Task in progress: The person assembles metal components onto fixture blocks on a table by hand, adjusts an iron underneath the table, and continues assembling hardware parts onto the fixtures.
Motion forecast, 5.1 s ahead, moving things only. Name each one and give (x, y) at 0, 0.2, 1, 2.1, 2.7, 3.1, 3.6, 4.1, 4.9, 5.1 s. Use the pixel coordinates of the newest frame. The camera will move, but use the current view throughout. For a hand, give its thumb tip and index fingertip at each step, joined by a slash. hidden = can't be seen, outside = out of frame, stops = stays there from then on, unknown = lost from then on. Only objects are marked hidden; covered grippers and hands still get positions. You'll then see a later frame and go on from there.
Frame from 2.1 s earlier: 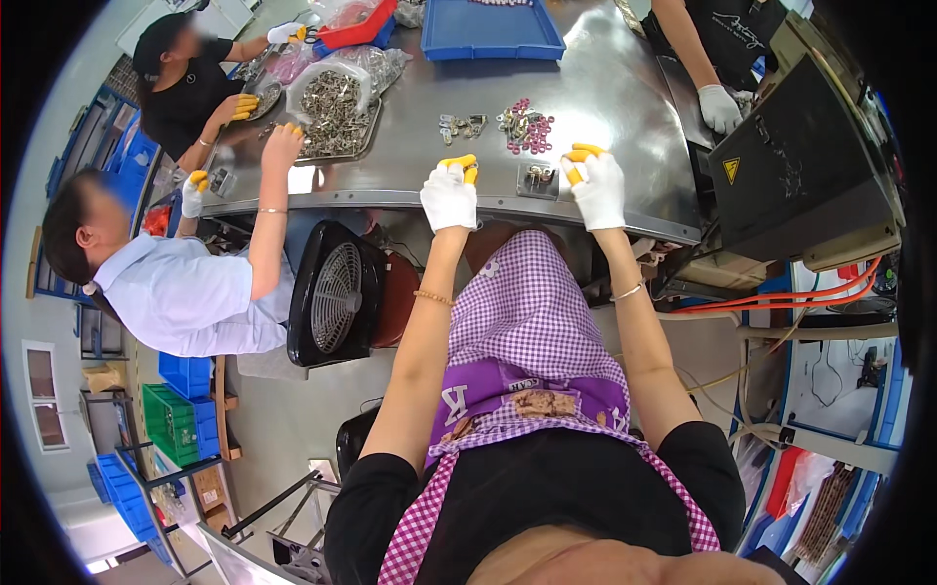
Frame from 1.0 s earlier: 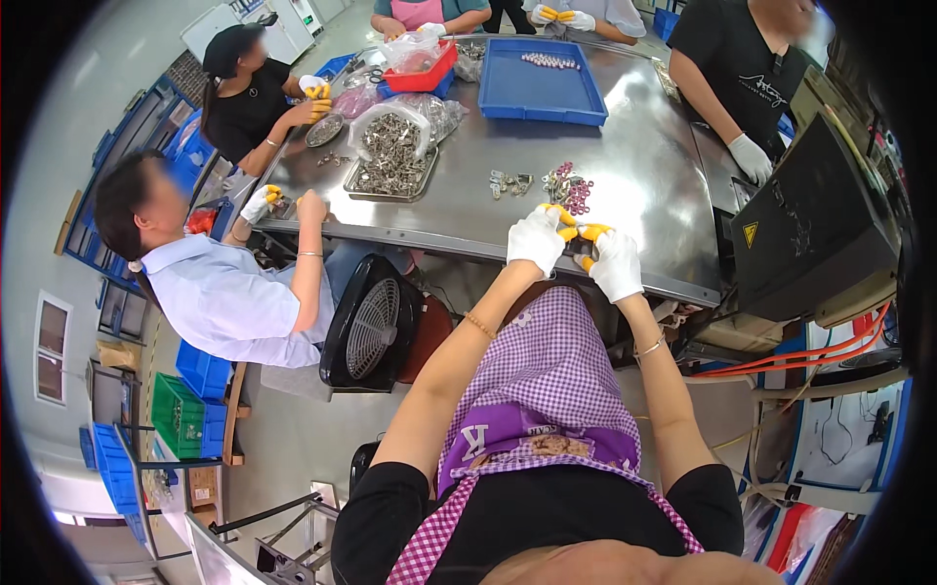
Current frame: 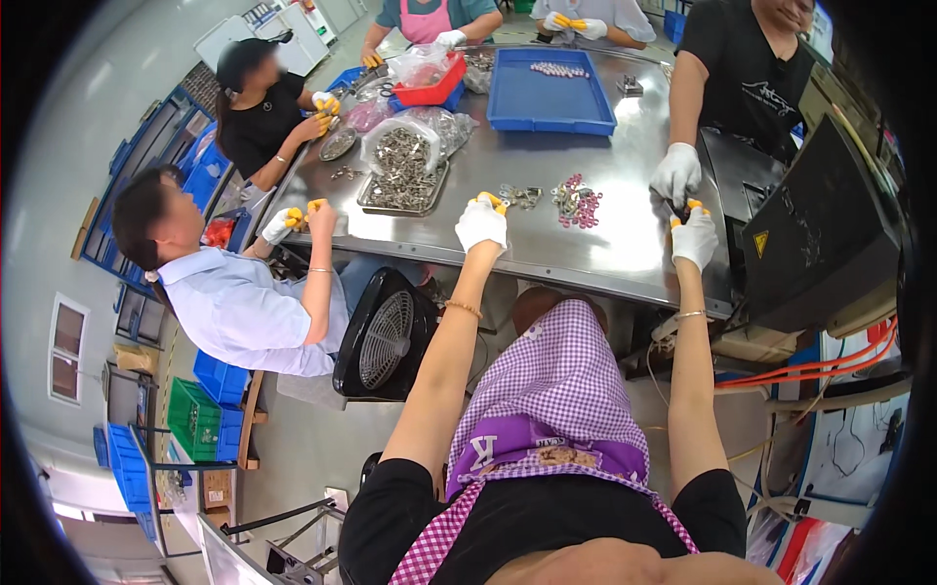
metal fixture block: hidden hidden hidden (448, 228) (448, 228) (448, 228) (448, 228) (536, 244) (577, 250) (577, 250)
left hand: (499, 209)/(488, 205) (507, 217)/(498, 213) (561, 254)/(557, 243) (574, 255)/(569, 247) (581, 250)/(576, 244) (581, 249)/(574, 246) (402, 211)/(400, 206) (517, 228)/(513, 223) (524, 236)/(521, 229) (551, 230)/(552, 223)
right hand: (678, 217)/(690, 206) (682, 214)/(693, 202) (611, 236)/(618, 227) (624, 252)/(633, 245) (628, 246)/(636, 242) (631, 246)/(638, 242) (634, 242)/(642, 241) (638, 245)/(646, 245) (589, 250)/(590, 243) (583, 248)/(584, 240)

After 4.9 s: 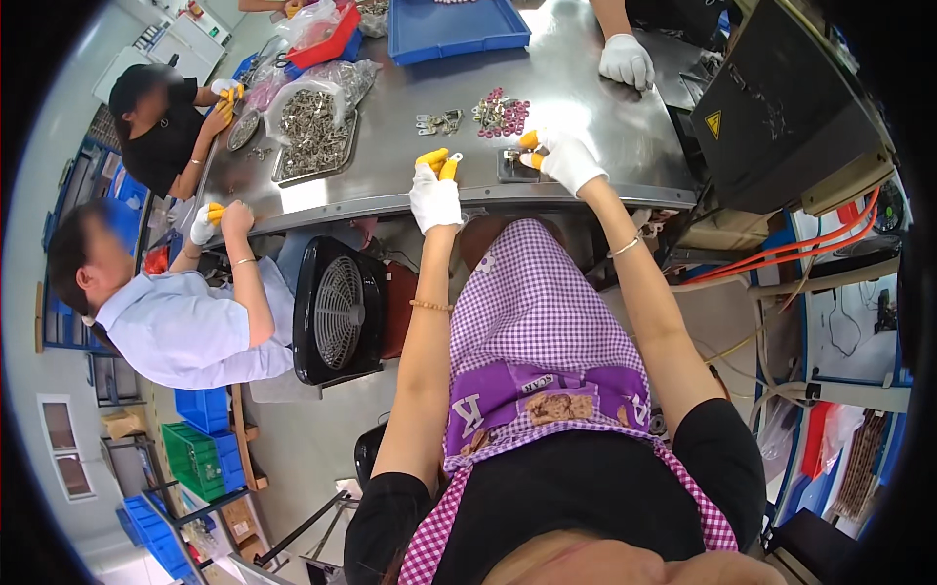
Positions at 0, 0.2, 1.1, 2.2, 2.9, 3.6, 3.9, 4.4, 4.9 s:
metal fixture block: (517, 165) (517, 165) (620, 110) hidden hidden hidden hidden hidden hidden
metal fixture block: hidden hidden hidden (505, 164) (505, 164) (505, 164) (505, 164) (517, 166) (537, 150)
left hand: (453, 164)/(449, 158) (482, 149)/(480, 143) (447, 141)/(433, 130) (314, 178)/(315, 174) (448, 172)/(438, 167) (489, 146)/(485, 144) (496, 153)/(490, 155) (497, 156)/(486, 154) (508, 152)/(499, 154)
right hand: (528, 162)/(527, 155) (521, 162)/(520, 153) (620, 123)/(633, 110) (539, 115)/(528, 105) (532, 143)/(530, 131) (510, 159)/(507, 145) (514, 166)/(511, 150) (517, 164)/(515, 152) (535, 149)/(529, 137)

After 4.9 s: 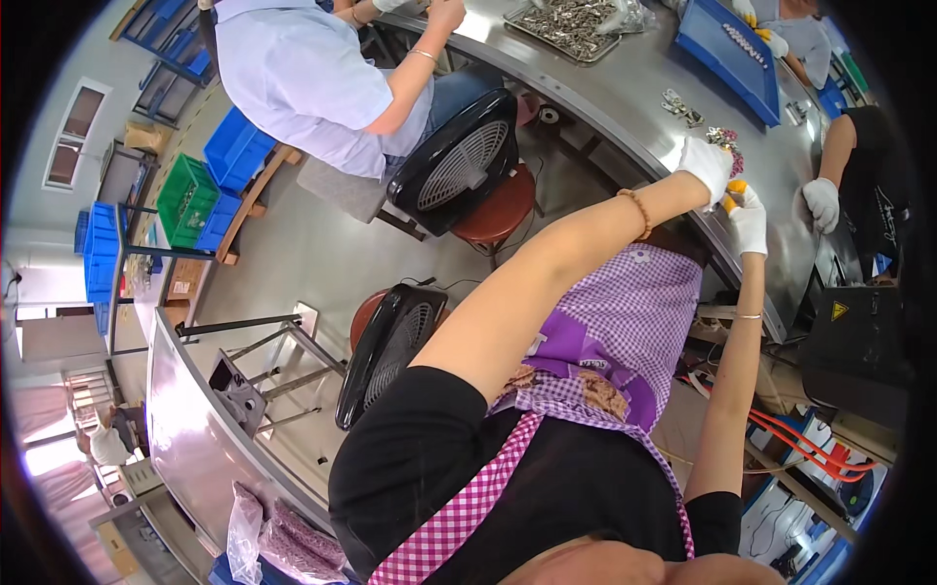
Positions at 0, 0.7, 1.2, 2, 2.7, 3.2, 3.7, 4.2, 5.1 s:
metal fixture block: (725, 200) (734, 221) hidden hidden hidden hidden hidden hidden hidden
left hand: (711, 181)/(704, 177) (671, 170)/(655, 145) (373, 320)/(369, 294) (393, 468)/(388, 473) (409, 463)/(403, 462) (428, 471)/(422, 457) (434, 478)/(429, 470) (451, 510)/(450, 502) (414, 463)/(404, 456)
right hand: (720, 196)/(722, 184) (729, 237)/(742, 218) (785, 212)/(799, 217) (779, 202)/(797, 212) (759, 169)/(774, 170) (646, 168)/(644, 152) (644, 179)/(643, 165) (638, 183)/(637, 168) (610, 188)/(608, 174)

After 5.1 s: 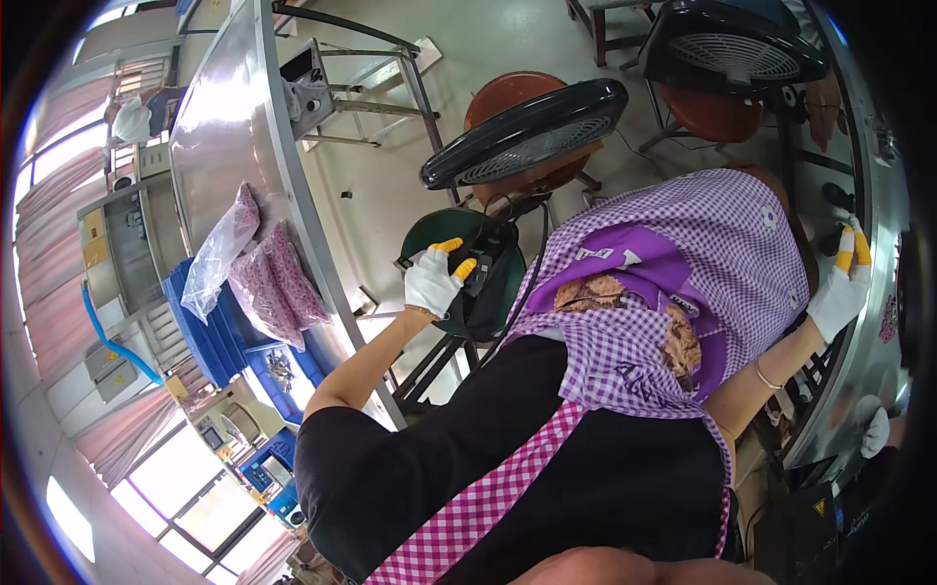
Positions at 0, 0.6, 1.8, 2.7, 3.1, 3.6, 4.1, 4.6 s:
black box-shaped device with cable: (474, 273) (462, 270) (469, 277) (470, 289) (459, 286) (463, 289) (464, 281) (451, 280)
left hand: (457, 259)/(452, 245) (439, 254)/(436, 240) (465, 295)/(470, 257) (459, 303)/(459, 270) (452, 303)/(449, 268) (456, 302)/(453, 270) (458, 298)/(452, 258) (454, 299)/(439, 257)
right hand: (846, 234)/(850, 223) (840, 242)/(845, 230) (616, 241)/(613, 227) (525, 262)/(531, 256) (527, 263)/(525, 258) (525, 261)/(519, 256) unknown

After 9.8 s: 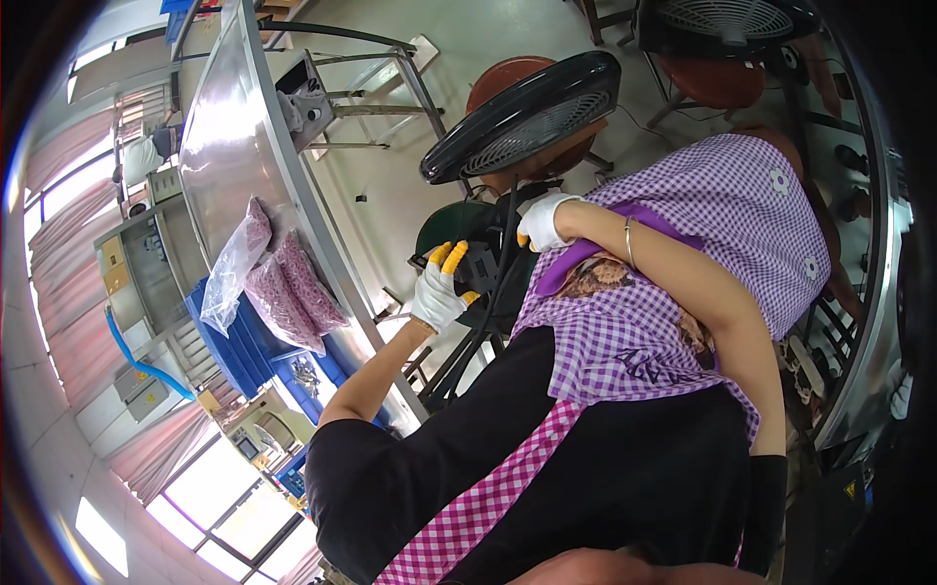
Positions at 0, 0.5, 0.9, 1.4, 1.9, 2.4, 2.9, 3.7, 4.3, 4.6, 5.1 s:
black box-shaped device with cable: (473, 269) (484, 265) (462, 253) hidden hidden hidden hidden hidden hidden hidden hidden
left hand: (471, 293)/(461, 245) (477, 287)/(474, 241) (450, 268)/(447, 240) (681, 299)/(703, 268) (759, 561)/(787, 555) (808, 520)/(828, 510) unknown
right hand: (538, 245)/(528, 242) (536, 245)/(528, 239) (563, 225)/(552, 208) (886, 319)/(890, 315) unknown

